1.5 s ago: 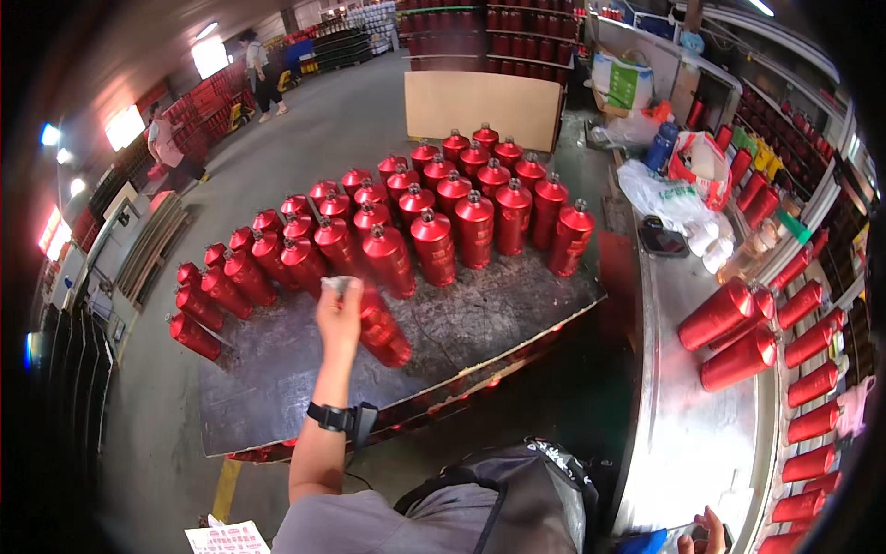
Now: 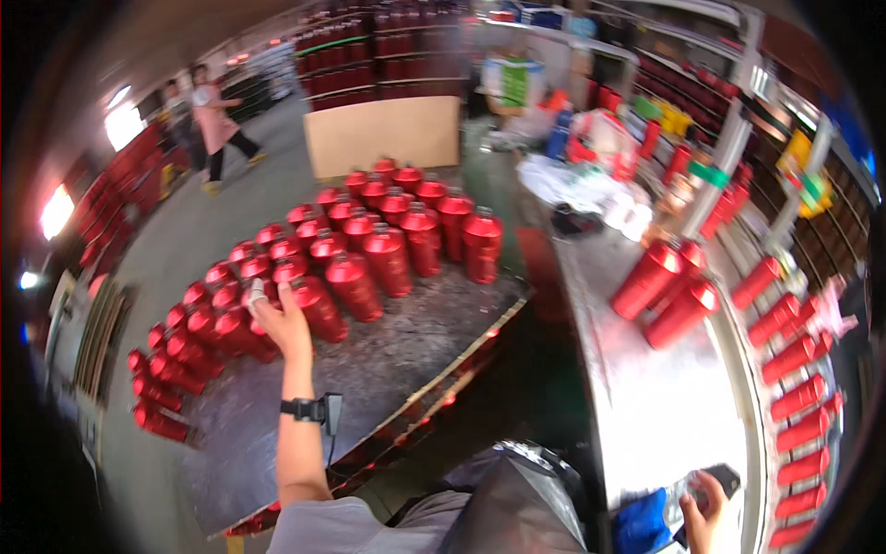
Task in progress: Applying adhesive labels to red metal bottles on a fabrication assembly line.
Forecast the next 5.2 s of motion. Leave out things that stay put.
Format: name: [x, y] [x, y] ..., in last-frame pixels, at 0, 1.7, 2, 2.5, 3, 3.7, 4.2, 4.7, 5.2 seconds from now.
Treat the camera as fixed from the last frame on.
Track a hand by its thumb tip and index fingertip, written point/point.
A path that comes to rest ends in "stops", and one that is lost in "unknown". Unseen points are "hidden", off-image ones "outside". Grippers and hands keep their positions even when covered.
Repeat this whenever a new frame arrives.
red metal bottle: [681, 314] [678, 495] [673, 512] [664, 493] [666, 493] [669, 491] [673, 490] [672, 484] [680, 470]
gold-lettered adhesive label: hidden [719, 546] [719, 546] [719, 546] [719, 546] [723, 553] [736, 535] [740, 469] [730, 448]
dark blue scraper: hidden hidden hidden hidden outside outside outside [716, 526] [715, 490]
left hand: [282, 284]/[262, 282] [722, 468]/[716, 460] [709, 504]/[708, 478] [691, 497]/[708, 454] [688, 499]/[705, 457] [693, 497]/[707, 457] [691, 493]/[708, 451] [691, 468]/[698, 446] [693, 469]/[700, 438]
right hand: [686, 499]/[701, 473] [633, 533]/[693, 512] [628, 542]/[684, 529] [676, 549]/[690, 538] outside outside [726, 549]/[725, 552] [718, 500]/[724, 493] [720, 463]/[726, 457]

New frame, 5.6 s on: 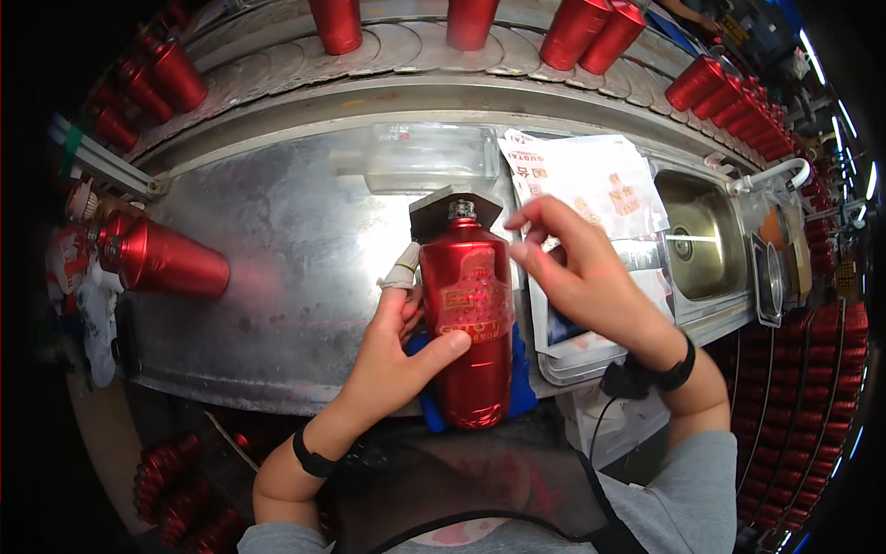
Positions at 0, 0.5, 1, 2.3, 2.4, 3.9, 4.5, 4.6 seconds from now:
red metal bottle: [468, 321] [469, 320] [498, 314] [503, 279] [515, 262] [551, 340] [542, 339] [540, 338]
gold-lettered adhesive label: [472, 299] [477, 299] [487, 282] [500, 250] [504, 248] [567, 319] [558, 318] [555, 317]
left hand: [469, 335]/[420, 251] [467, 323]/[418, 244] [475, 308]/[459, 269] [483, 292]/[468, 240] [483, 285]/[471, 241] [540, 341]/[515, 283] [544, 335]/[510, 272] [542, 338]/[509, 273]
right hand: [510, 261]/[513, 239] [489, 331]/[508, 265] [511, 316]/[529, 260] [510, 306]/[533, 244] [518, 309]/[531, 246] [572, 332]/[570, 288] [573, 309]/[570, 268] [566, 290]/[569, 255]

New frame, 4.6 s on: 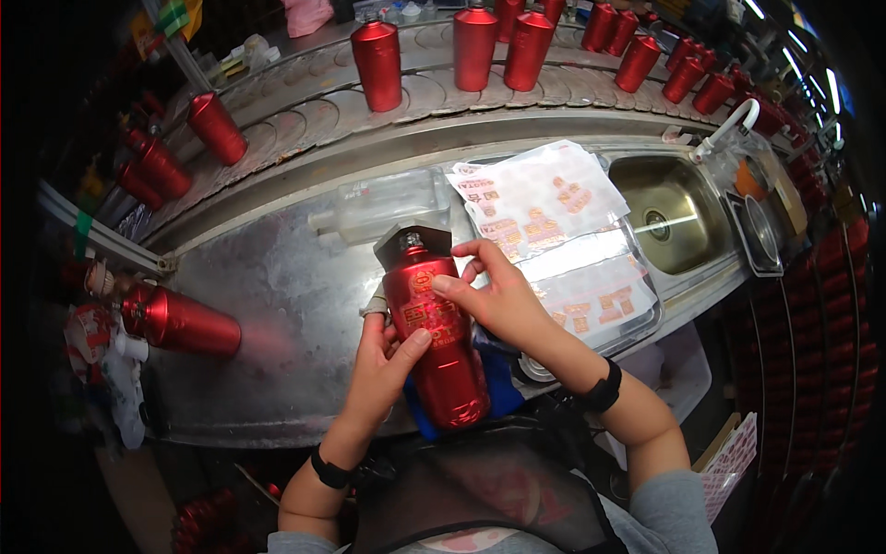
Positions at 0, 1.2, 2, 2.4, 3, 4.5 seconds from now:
left hand: [424, 331]/[400, 285] [427, 338]/[400, 290] [412, 307]/[384, 267] [429, 322]/[387, 271] [409, 300]/[381, 265] [404, 276]/[389, 250]
right hand: [437, 285]/[457, 259] [445, 330]/[456, 278] [432, 305]/[449, 271] [419, 278]/[439, 254] [439, 292]/[446, 264] [419, 278]/[434, 263]

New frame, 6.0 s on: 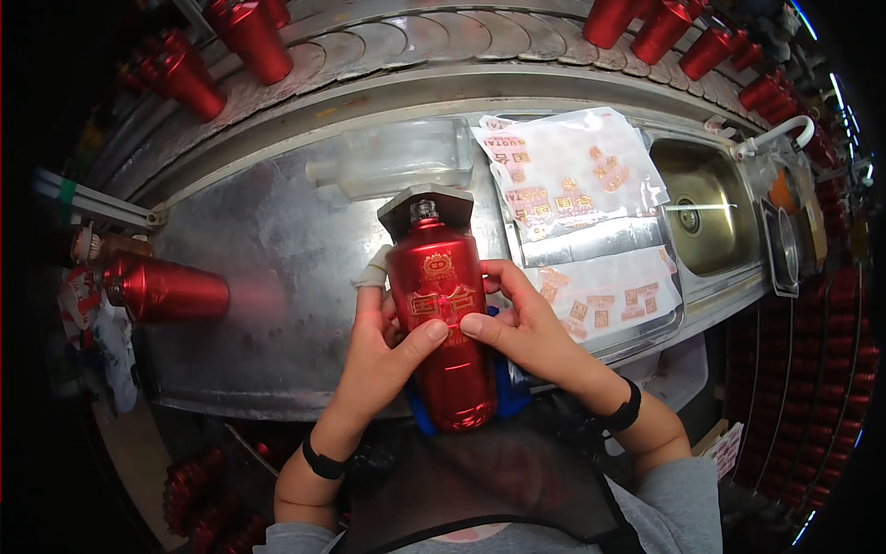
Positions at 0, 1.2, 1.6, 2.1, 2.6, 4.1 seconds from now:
left hand: [440, 323]/[394, 252] [418, 303]/[396, 248] [413, 299]/[402, 250] [417, 297]/[405, 247] [441, 338]/[403, 265] [412, 323]/[398, 269]
right hand: [468, 316]/[470, 268] [465, 299]/[476, 271] [467, 289]/[477, 274] [450, 301]/[472, 263] [483, 319]/[474, 286] [472, 321]/[476, 287]

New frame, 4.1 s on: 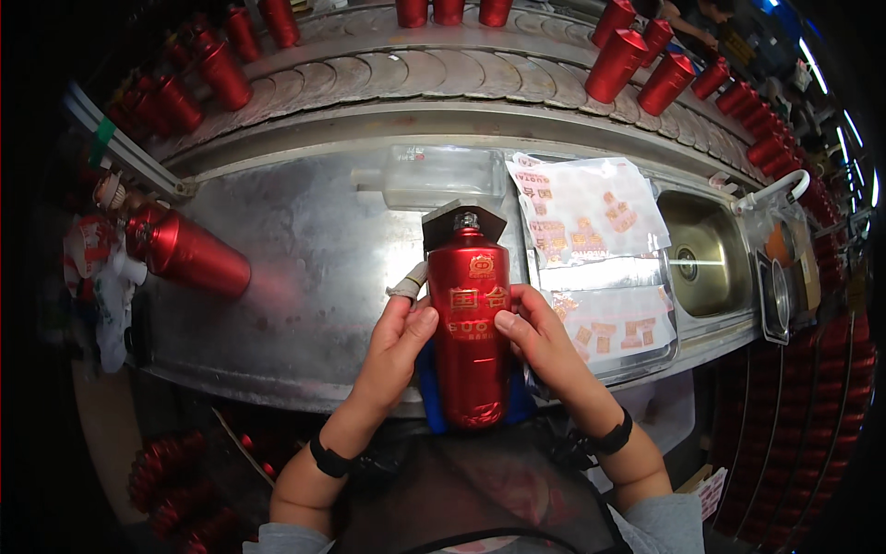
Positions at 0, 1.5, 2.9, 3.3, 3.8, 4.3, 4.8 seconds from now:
left hand: [439, 311]/[428, 267] [458, 319]/[434, 262] [479, 289]/[429, 237] [468, 294]/[433, 244] [464, 283]/[442, 239] [468, 282]/[449, 246] [450, 284]/[433, 246]
right hand: [490, 318]/[494, 294] [509, 321]/[500, 297] [500, 289]/[502, 265] [483, 299]/[497, 272] [492, 281]/[494, 261] [490, 282]/[493, 260] [483, 291]/[499, 267]

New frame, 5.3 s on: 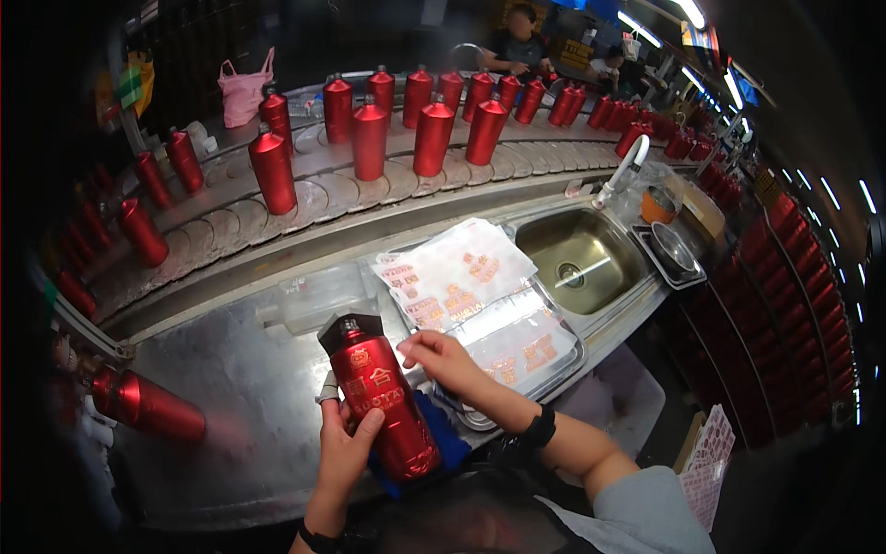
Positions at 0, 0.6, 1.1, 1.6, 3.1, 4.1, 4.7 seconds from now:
red metal bottle: [383, 402] [383, 402] [382, 399] [366, 401] [334, 396] stops
gold-lettered adhesive label: [372, 381] [378, 381] [378, 379] [360, 377] [334, 373] [337, 380] [329, 380]
dark blue scraper: hidden [417, 396] [387, 356] [350, 354] [343, 394] [391, 361] [379, 366]
left hand: [375, 406]/[342, 369] [397, 427]/[348, 378] [393, 425]/[345, 379] [377, 424]/[331, 373] [311, 378]/[309, 357] [315, 369]/[318, 357] [307, 377]/[295, 354]
right hand: [403, 347]/[401, 349] [415, 403]/[408, 378] [381, 353]/[375, 332] [371, 363]/[349, 348] [351, 403]/[340, 385] [383, 361]/[389, 344] [377, 361]/[386, 347]

